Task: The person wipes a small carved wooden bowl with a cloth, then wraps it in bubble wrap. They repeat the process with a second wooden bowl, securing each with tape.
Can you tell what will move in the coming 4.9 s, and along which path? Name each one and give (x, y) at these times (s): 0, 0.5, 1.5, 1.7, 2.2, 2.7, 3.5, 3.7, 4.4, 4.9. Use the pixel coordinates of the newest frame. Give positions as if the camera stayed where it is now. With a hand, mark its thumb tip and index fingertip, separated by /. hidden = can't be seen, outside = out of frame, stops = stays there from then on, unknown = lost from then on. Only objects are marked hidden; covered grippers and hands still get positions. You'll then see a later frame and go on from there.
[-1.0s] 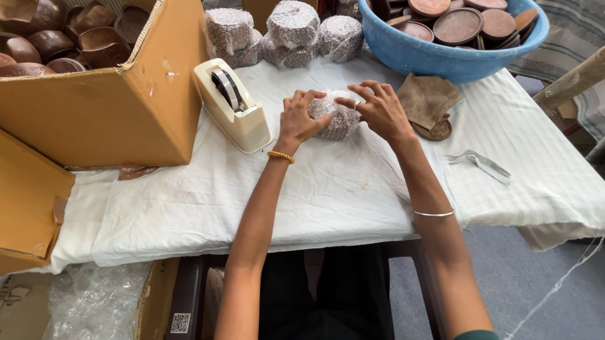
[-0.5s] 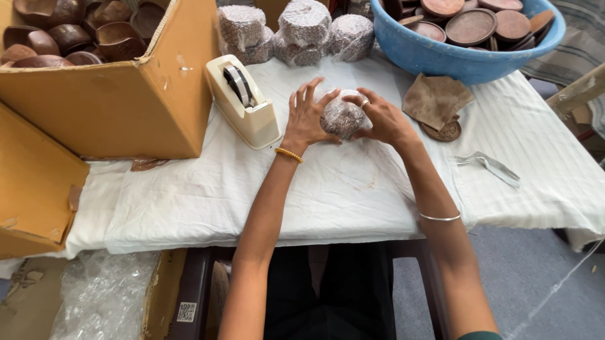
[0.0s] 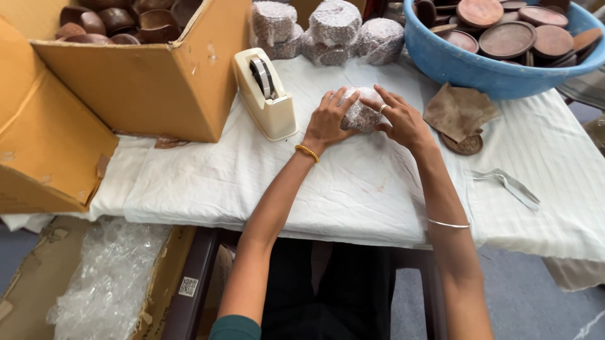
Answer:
left hand: (359, 134)/(358, 92) (353, 127)/(349, 98) (365, 135)/(359, 95) (367, 136)/(361, 94) (365, 136)/(361, 95) (363, 136)/(359, 97) (365, 137)/(357, 91) (366, 136)/(356, 91) (352, 110)/(324, 75) (362, 120)/(352, 88)
right hand: (375, 131)/(360, 99) (310, 99)/(310, 92) (281, 115)/(295, 120) (299, 112)/(322, 104) (364, 80)/(362, 92) (362, 88)/(367, 101) (365, 104)/(390, 119) (368, 111)/(394, 120) (399, 94)/(407, 112) (343, 80)/(358, 73)

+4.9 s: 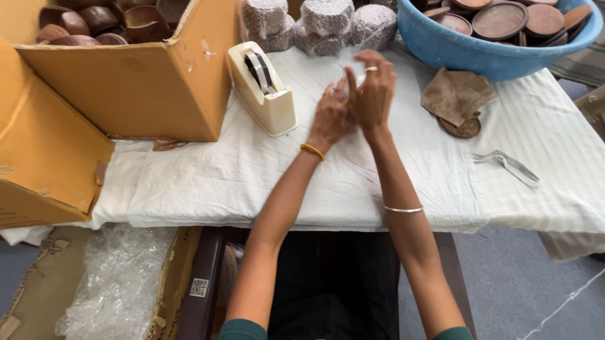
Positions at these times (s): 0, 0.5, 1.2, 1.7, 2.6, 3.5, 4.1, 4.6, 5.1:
bubble-wrapped wooden bowl: (354, 97) (362, 98) (360, 98) (356, 106) (356, 106) (362, 104) (361, 103) (373, 79) (353, 89)
left hand: (365, 109)/(353, 77) (371, 121)/(363, 85) (369, 123)/(362, 84) (342, 89)/(332, 73) (349, 82)/(341, 73) (347, 90)/(334, 86) (350, 95)/(329, 90) (350, 93)/(334, 91) (329, 84)/(348, 91)
right hand: (346, 69)/(359, 61) (261, 81)/(267, 92) (281, 102)/(291, 109) (384, 62)/(381, 80) (354, 85)/(358, 100) (372, 106)/(398, 102) (373, 91)/(390, 109) (357, 93)/(395, 71) (340, 116)/(341, 91)

